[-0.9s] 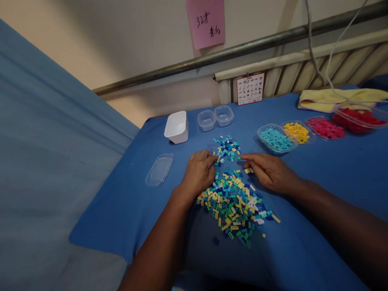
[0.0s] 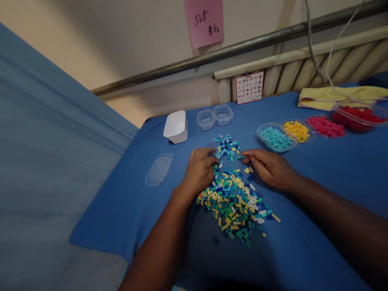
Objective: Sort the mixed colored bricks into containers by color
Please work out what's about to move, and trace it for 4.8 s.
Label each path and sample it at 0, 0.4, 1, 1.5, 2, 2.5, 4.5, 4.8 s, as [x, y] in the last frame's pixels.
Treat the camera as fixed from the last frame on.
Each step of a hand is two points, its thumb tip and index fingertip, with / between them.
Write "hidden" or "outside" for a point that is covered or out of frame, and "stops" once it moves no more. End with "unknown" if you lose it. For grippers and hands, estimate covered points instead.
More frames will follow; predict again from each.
left hand: [208, 164]/[219, 162] [212, 169]/[223, 168] [218, 163]/[220, 162] [227, 160]/[231, 162] [228, 158]/[235, 157] [231, 161]/[234, 161] [246, 159]/[253, 155] [220, 150]/[227, 149]

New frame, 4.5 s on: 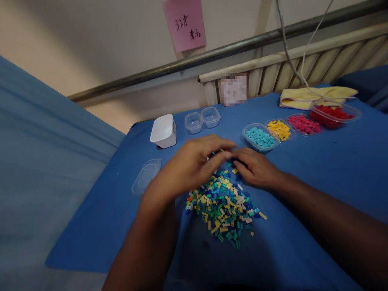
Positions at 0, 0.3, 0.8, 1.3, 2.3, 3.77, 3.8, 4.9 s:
light blue bricks: hidden hidden hidden [206, 153] [208, 151] [212, 155] [213, 155] [252, 129]
left hand: [229, 163]/[236, 158] [208, 154]/[215, 152] [206, 158]/[214, 155] [199, 161]/[206, 161] [203, 155]/[205, 156] [208, 159]/[214, 159] [208, 159]/[214, 158] [247, 134]/[252, 133]

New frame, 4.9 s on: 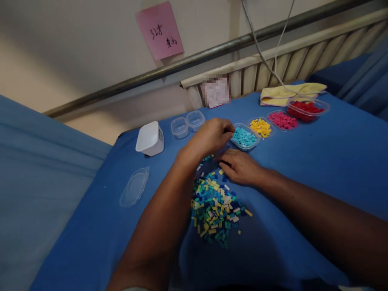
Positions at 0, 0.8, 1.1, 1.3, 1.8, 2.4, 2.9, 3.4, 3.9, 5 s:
light blue bricks: hidden hidden [206, 158] [199, 154] [200, 161] [200, 160] [201, 159] [245, 136] hidden hidden
left hand: [229, 136]/[234, 135] [204, 166]/[206, 162] [202, 163]/[206, 163] [195, 160]/[201, 160] [192, 168]/[203, 165] [195, 166]/[201, 164] [198, 164]/[203, 162] [239, 138]/[247, 135] [202, 157]/[205, 158] [223, 133]/[229, 129]

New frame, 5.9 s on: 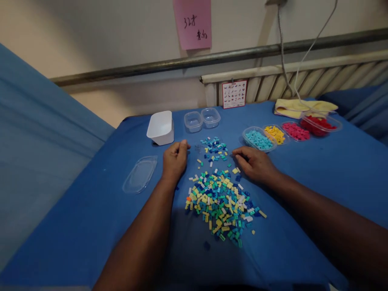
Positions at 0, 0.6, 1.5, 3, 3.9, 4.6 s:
light blue bricks: hidden [226, 151] [218, 153] [214, 156] [233, 134] hidden
right hand: [236, 156]/[231, 153] [227, 151]/[227, 150] [221, 153]/[222, 157] [218, 158]/[217, 159] [233, 135]/[233, 133] [232, 134]/[228, 132]

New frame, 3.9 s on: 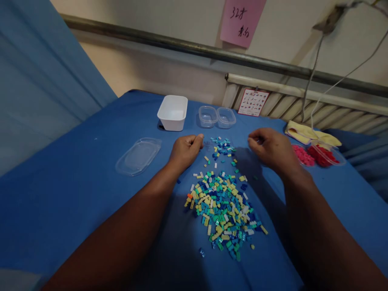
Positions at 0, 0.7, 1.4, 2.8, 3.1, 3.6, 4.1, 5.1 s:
light blue bricks: hidden hidden hidden [227, 151] [260, 140] hidden hidden hidden
right hand: [250, 141]/[248, 140] [248, 140]/[243, 137] [234, 149]/[229, 144] [230, 154]/[229, 154] [259, 141]/[257, 140] [230, 148]/[222, 144] [231, 154]/[223, 150] [231, 150]/[225, 148]

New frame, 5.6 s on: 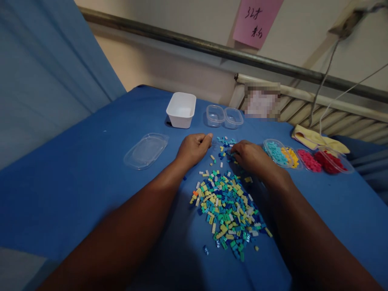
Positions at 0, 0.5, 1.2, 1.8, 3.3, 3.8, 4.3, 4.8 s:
right hand: [235, 155]/[231, 153] [235, 155]/[234, 156] [283, 137]/[279, 136] [232, 144]/[227, 141] [240, 139]/[235, 138] [220, 140]/[215, 139] [266, 140]/[261, 137] [248, 144]/[241, 140]

